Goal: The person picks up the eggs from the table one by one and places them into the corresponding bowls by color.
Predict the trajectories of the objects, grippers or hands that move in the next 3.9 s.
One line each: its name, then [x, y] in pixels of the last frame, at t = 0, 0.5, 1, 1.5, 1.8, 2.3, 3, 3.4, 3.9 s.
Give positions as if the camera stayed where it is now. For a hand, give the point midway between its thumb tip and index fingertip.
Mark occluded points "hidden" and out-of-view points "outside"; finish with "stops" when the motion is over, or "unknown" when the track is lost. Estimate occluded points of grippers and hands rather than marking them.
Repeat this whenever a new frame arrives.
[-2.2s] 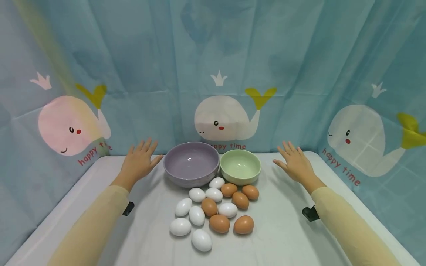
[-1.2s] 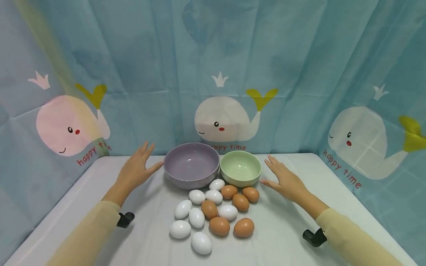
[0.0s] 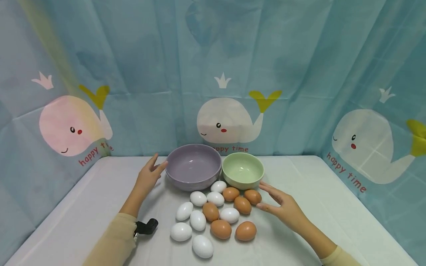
left hand: [156, 157] [162, 162] stops
right hand: [255, 196] [251, 206] [247, 215] [244, 220] [243, 224] [242, 230] [243, 231] [243, 231] [245, 227]

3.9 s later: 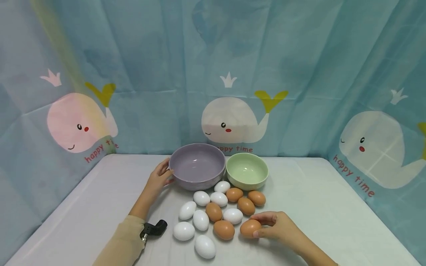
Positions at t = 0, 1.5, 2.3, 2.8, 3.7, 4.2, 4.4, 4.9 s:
brown egg: [251, 229] [245, 176] [240, 164] [240, 163] [237, 167] [238, 169] stops
right hand: [248, 229] [243, 174] [238, 161] [237, 161] [234, 165] [234, 167] stops

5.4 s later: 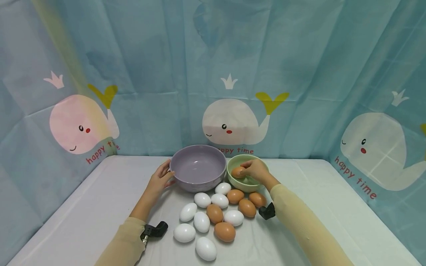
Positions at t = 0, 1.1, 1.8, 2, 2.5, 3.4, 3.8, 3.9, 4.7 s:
right hand: [236, 171] [237, 170] [237, 168] [237, 166] [241, 172] [255, 183] [260, 188] [261, 190] [262, 197]

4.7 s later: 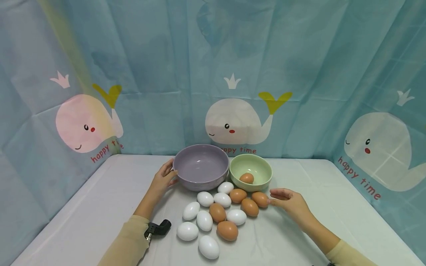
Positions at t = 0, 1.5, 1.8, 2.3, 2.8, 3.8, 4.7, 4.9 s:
brown egg: [260, 199] [260, 199] [261, 200] [262, 198] [262, 193] [251, 169] [246, 161] [245, 161]
right hand: [265, 197] [258, 199] [259, 199] [261, 197] [260, 191] [248, 167] [244, 159] [243, 159]

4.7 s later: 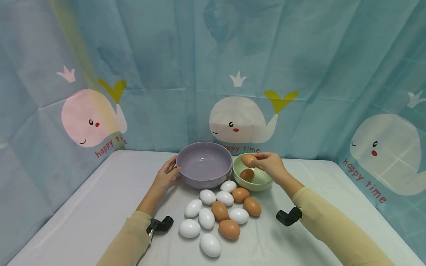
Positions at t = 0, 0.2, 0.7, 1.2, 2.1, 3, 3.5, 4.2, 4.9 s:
brown egg: [250, 160] [249, 160] [248, 159] [246, 163] [245, 168] stops
right hand: [247, 159] [246, 158] [245, 158] [243, 162] [243, 167] [250, 161] [252, 173] [255, 189] [253, 200]

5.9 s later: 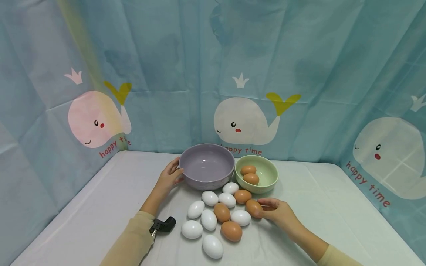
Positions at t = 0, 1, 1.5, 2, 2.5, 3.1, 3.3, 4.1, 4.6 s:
brown egg: [254, 208] [257, 207] [254, 196] [251, 180] [249, 170] [246, 167] [245, 168] stops
right hand: [252, 209] [254, 206] [252, 194] [249, 178] [247, 167] [244, 166] [243, 167] stops

